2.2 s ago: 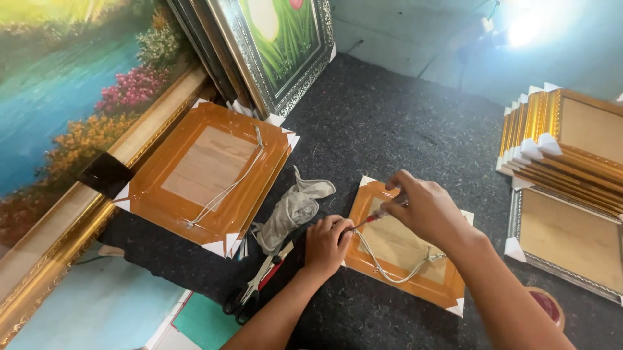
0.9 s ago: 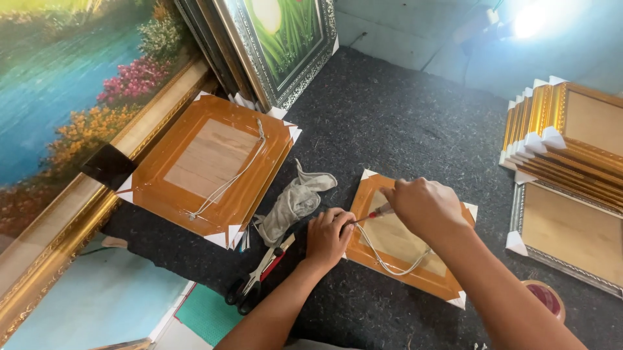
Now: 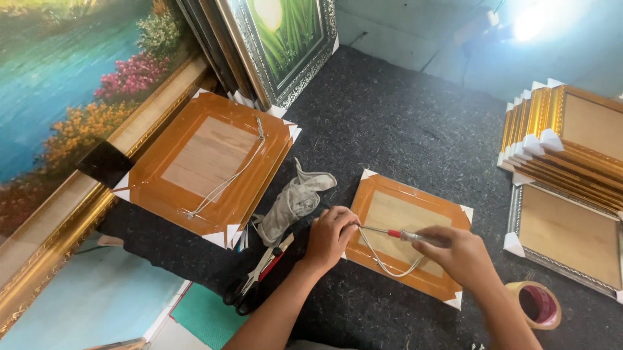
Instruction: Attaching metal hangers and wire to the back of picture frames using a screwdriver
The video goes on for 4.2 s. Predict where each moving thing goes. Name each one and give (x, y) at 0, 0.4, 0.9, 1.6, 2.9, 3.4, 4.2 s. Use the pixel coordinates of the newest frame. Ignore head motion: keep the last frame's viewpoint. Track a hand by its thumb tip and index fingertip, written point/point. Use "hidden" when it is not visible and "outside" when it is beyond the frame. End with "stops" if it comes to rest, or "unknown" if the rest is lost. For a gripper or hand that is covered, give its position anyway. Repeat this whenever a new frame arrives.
screwdriver with clear and red handle: (401, 234) (428, 242) (415, 226) stops
white hanging cord: (391, 273) (396, 274) (394, 274) (398, 277) (455, 301) (455, 301) (410, 271)
left hand: (355, 224)/(358, 225) (367, 221)/(371, 220) (385, 222)/(387, 222) (392, 239)/(389, 236) outside outside (420, 255)/(419, 252)
right hand: (416, 244)/(417, 239) (446, 250)/(441, 254) (416, 247)/(421, 229) (406, 240)/(401, 249) outside outside (450, 258)/(450, 241)

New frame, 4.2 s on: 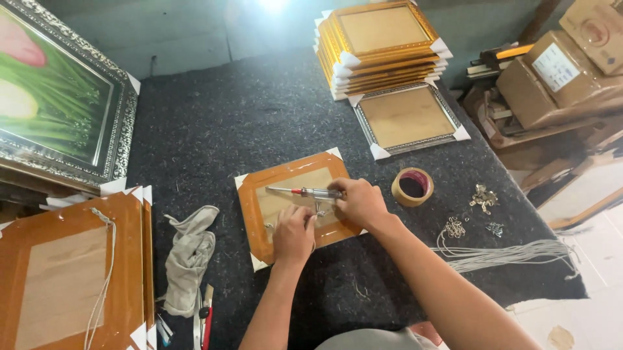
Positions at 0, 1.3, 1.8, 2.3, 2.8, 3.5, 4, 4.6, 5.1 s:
white hanging cord: (313, 238) (315, 208) (308, 223) (317, 205) (304, 213) (304, 204) (301, 197) (302, 194) (305, 204)
small metal hanger: (320, 212) (332, 204) (328, 217) (331, 212) (320, 211) (324, 207) (320, 198) (324, 196) (322, 201)
left hand: (316, 218)/(313, 216) (313, 207)/(318, 209) (310, 206)/(313, 203) (326, 209)/(320, 207) (308, 214)/(302, 215) (294, 209)/(294, 207) (294, 201)/(292, 200) (301, 202)/(297, 198) (311, 208)/(309, 204)
right hand: (338, 202)/(330, 189) (328, 209)/(330, 215) (323, 207)/(328, 218) (328, 207)/(335, 214) (319, 209)/(325, 218) (321, 204)/(326, 211) (312, 208)/(316, 193) (320, 199)/(324, 182) (320, 202)/(324, 192)

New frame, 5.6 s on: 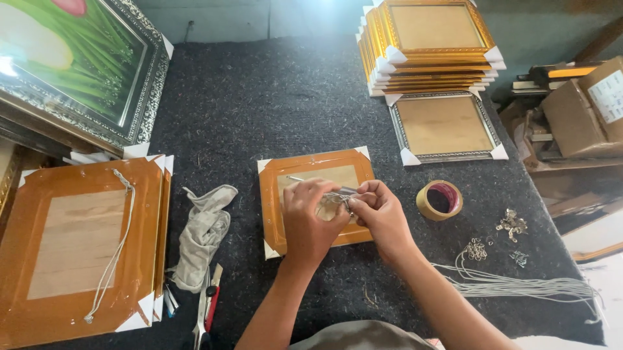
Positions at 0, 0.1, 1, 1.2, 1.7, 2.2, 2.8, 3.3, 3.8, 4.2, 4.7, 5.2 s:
white hanging cord: (336, 200) (336, 203) (341, 206) (330, 216) (329, 217) (342, 207) (342, 210) (347, 203) (344, 208) (338, 203) (330, 205) (329, 205)
left hand: (339, 207)/(338, 190) (338, 209)/(341, 200) (345, 199)/(343, 192) (330, 193)/(332, 192) (333, 195)/(333, 193) (338, 202)/(344, 197) (343, 212)/(341, 211) (344, 211)/(342, 209) (343, 214)/(346, 209) (335, 207)/(338, 203) (328, 213)/(324, 206) (329, 213)/(326, 210)
right hand: (350, 202)/(360, 193) (349, 204)/(359, 193) (353, 201)/(358, 190) (368, 196)/(376, 188) (340, 200)/(342, 191) (348, 204)/(365, 198) (346, 212)/(364, 198) (351, 209)/(367, 195) (354, 211)/(367, 197) (348, 208)/(363, 195) stops

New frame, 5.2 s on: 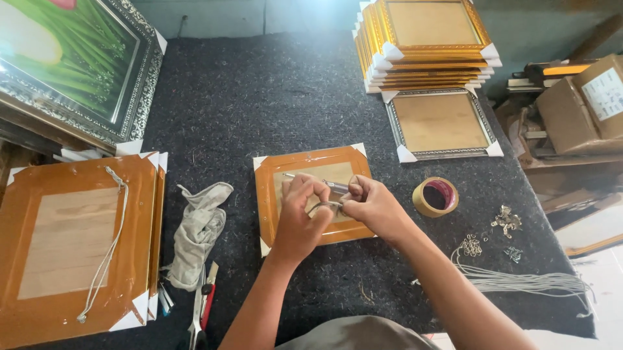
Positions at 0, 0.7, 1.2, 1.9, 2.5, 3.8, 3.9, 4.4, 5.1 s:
white hanging cord: (327, 204) (329, 215) (326, 214) (335, 197) (308, 192) (310, 207) (313, 211) (321, 208) (318, 192)
small metal hanger: hidden (344, 200) (337, 191) hidden hidden hidden hidden (333, 205) (344, 222)
left hand: (328, 212)/(324, 209) (338, 197)/(341, 199) (332, 190)/(332, 190) (324, 192)/(325, 191) (284, 185)/(273, 183) (323, 214)/(313, 210) (322, 211)/(311, 207) (331, 211)/(323, 199) (291, 203)/(284, 193)
right hand: (345, 208)/(359, 196) (346, 200)/(358, 189) (331, 206)/(339, 187) (349, 201)/(353, 192) (370, 182)/(379, 179) (327, 216)/(323, 205) (329, 214)/(326, 201) (338, 208)/(341, 204) (360, 183)/(370, 187)

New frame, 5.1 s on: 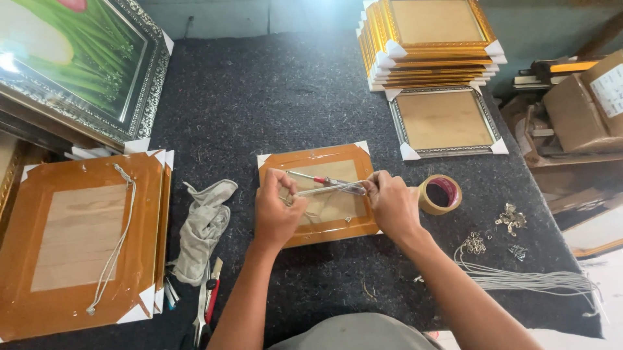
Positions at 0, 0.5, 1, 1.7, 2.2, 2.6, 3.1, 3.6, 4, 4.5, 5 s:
white hanging cord: (321, 190) (294, 182) (332, 185) (346, 183) (346, 183) (335, 166) (315, 182) (330, 186) (339, 173) (343, 172) (342, 181)
left hand: (294, 200)/(287, 190) (232, 188)/(223, 188) (305, 194)/(313, 164) (329, 186)/(326, 198) (336, 194)/(338, 198) (309, 157)/(311, 182) (294, 157)/(282, 179) (314, 176)/(326, 173) (330, 170)/(325, 192) (328, 168)/(331, 181) (347, 200)/(339, 186)
right hand: (363, 181)/(373, 184) (352, 180)/(361, 184) (361, 176)/(367, 178) (372, 177)/(377, 180) (366, 178)/(373, 180) (370, 165)/(380, 168) (336, 198)/(341, 201) (346, 172)/(343, 164) (359, 171)/(365, 167) (363, 173)/(361, 165) (354, 180)/(354, 174)

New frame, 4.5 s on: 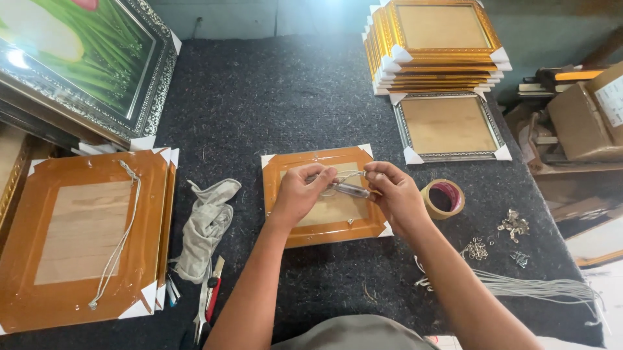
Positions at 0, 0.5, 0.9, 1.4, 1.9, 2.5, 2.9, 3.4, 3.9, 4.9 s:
white hanging cord: (349, 175) (348, 185) (345, 183) (347, 171) (303, 210) (414, 203) (524, 255) (546, 289) hidden hidden
bundle of white cords: (524, 288) (524, 288) (524, 288) (524, 288) (524, 288) (524, 288) (524, 288) (537, 290) (541, 290) (520, 292)
small metal hanger: (367, 174) hidden hidden hidden hidden hidden (347, 215) stops
left hand: (335, 171)/(337, 184) (352, 204)/(345, 189) (336, 192)/(337, 191) (299, 178)/(297, 190) (297, 168)/(309, 173) (398, 213)/(401, 235) (476, 255)/(475, 263) (498, 283)/(500, 280) (491, 298)/(479, 282) (476, 309)/(470, 271)
right hand: (369, 177)/(367, 169) (359, 184)/(360, 177) (356, 188)/(367, 181) (406, 172)/(423, 177) (352, 212)/(350, 208) (435, 186)/(424, 185) (583, 252)/(569, 246) (598, 281)/(593, 279) outside (569, 274)/(563, 269)

